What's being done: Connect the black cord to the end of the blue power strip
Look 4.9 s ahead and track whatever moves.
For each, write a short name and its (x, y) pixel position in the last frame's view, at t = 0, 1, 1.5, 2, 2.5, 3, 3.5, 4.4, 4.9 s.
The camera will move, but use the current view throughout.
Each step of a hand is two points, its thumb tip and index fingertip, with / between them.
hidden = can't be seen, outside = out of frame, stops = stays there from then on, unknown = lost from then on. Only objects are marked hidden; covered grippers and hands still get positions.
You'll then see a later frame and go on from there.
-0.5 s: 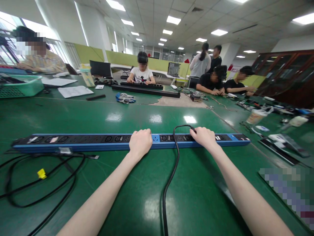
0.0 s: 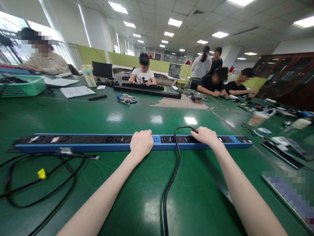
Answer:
black power cord: (176, 168) (177, 166) (178, 167) (177, 165) (178, 166) (178, 165) (191, 159) (180, 165) (186, 165)
right hand: (191, 132)/(197, 136) (193, 129)/(196, 135) (191, 130)/(197, 135) (193, 131)/(198, 137) (192, 131)/(198, 136) (192, 130)/(198, 136) (218, 123)/(223, 128) (202, 129)/(207, 130) (212, 130)/(213, 127)

